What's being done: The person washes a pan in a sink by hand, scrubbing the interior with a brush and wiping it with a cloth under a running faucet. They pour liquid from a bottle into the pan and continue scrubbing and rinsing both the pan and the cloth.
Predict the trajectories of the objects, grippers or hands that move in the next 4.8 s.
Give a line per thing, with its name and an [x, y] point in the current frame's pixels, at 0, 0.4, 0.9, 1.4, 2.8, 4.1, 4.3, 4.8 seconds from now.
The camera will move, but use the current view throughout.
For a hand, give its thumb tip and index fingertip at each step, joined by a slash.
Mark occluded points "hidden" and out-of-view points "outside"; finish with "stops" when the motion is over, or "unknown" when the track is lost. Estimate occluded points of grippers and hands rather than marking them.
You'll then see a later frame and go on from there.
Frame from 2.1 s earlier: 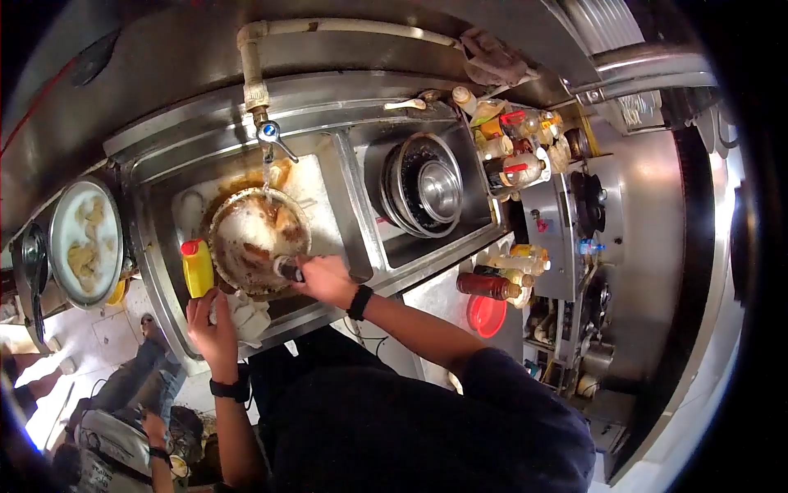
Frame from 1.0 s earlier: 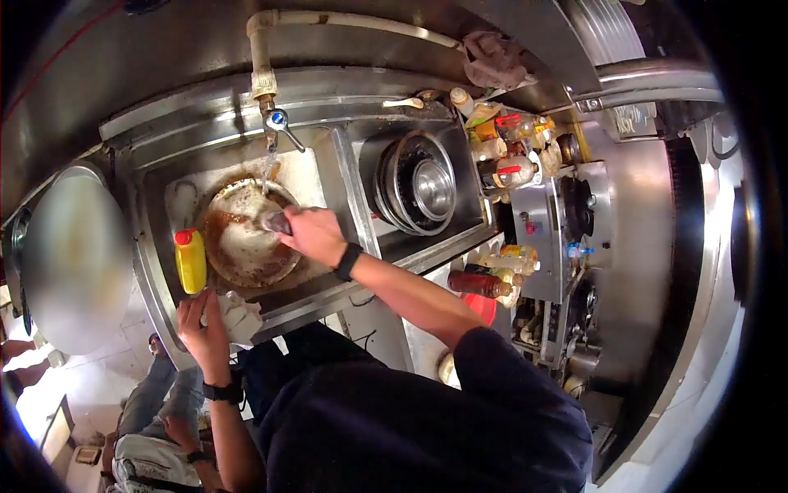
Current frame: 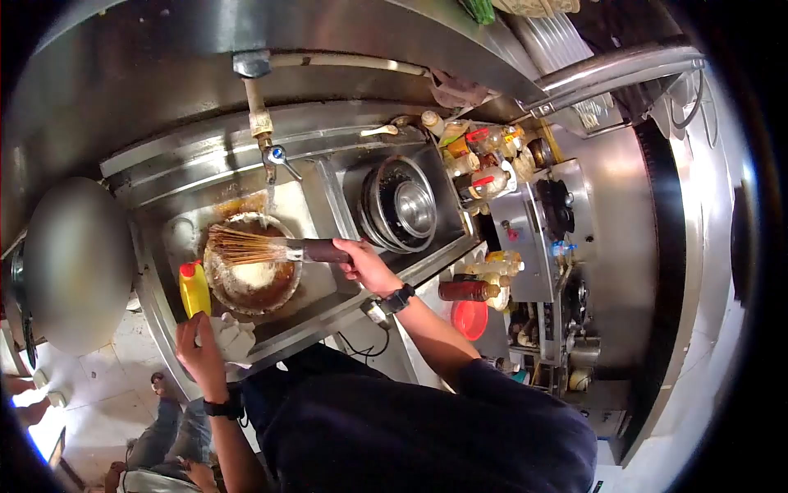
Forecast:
bamboo pot brush with dark handle: [281, 249] [321, 233] [318, 204] [316, 206] [325, 220] [280, 282] [255, 264] [284, 276]
left hand: [203, 321]/[199, 316] [206, 310]/[203, 305] [241, 305]/[237, 302] [244, 312]/[240, 306] [216, 323]/[213, 319] [215, 323]/[211, 317] [215, 318]/[212, 312] [203, 312]/[205, 307]
right hand: [338, 241]/[336, 254] [361, 234]/[362, 247] [323, 221]/[338, 214] [319, 219]/[332, 215] [350, 232]/[360, 216] [283, 291]/[291, 277] [254, 276]/[263, 259] [292, 290]/[305, 274]

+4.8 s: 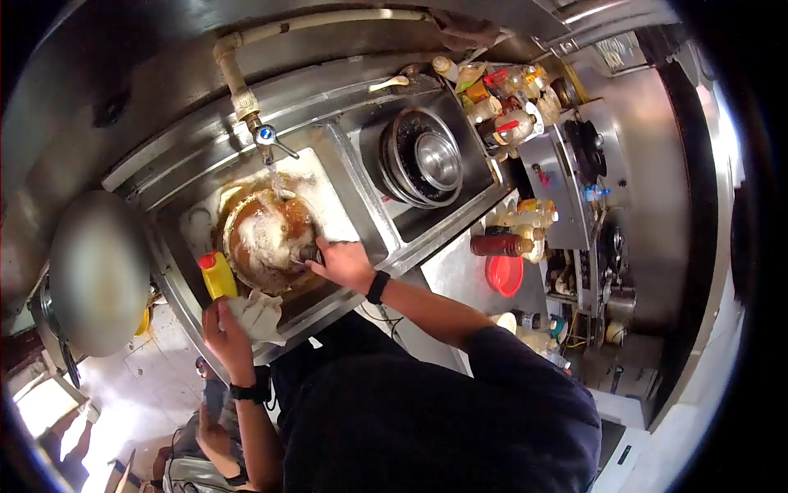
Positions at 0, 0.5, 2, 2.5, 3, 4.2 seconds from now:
bamboo pot brush with dark handle: [303, 253] [269, 256] [272, 230] [256, 253] [280, 267] [295, 270]
left hand: [222, 306]/[224, 300] [208, 312]/[210, 307] [217, 309]/[218, 303] [213, 322]/[215, 316] [217, 319]/[218, 314] [223, 318]/[225, 313]
right hand: [313, 265]/[325, 246] [276, 269]/[278, 248] [280, 246]/[282, 225] [262, 268]/[263, 246] [283, 281]/[285, 261] [302, 284]/[306, 269]

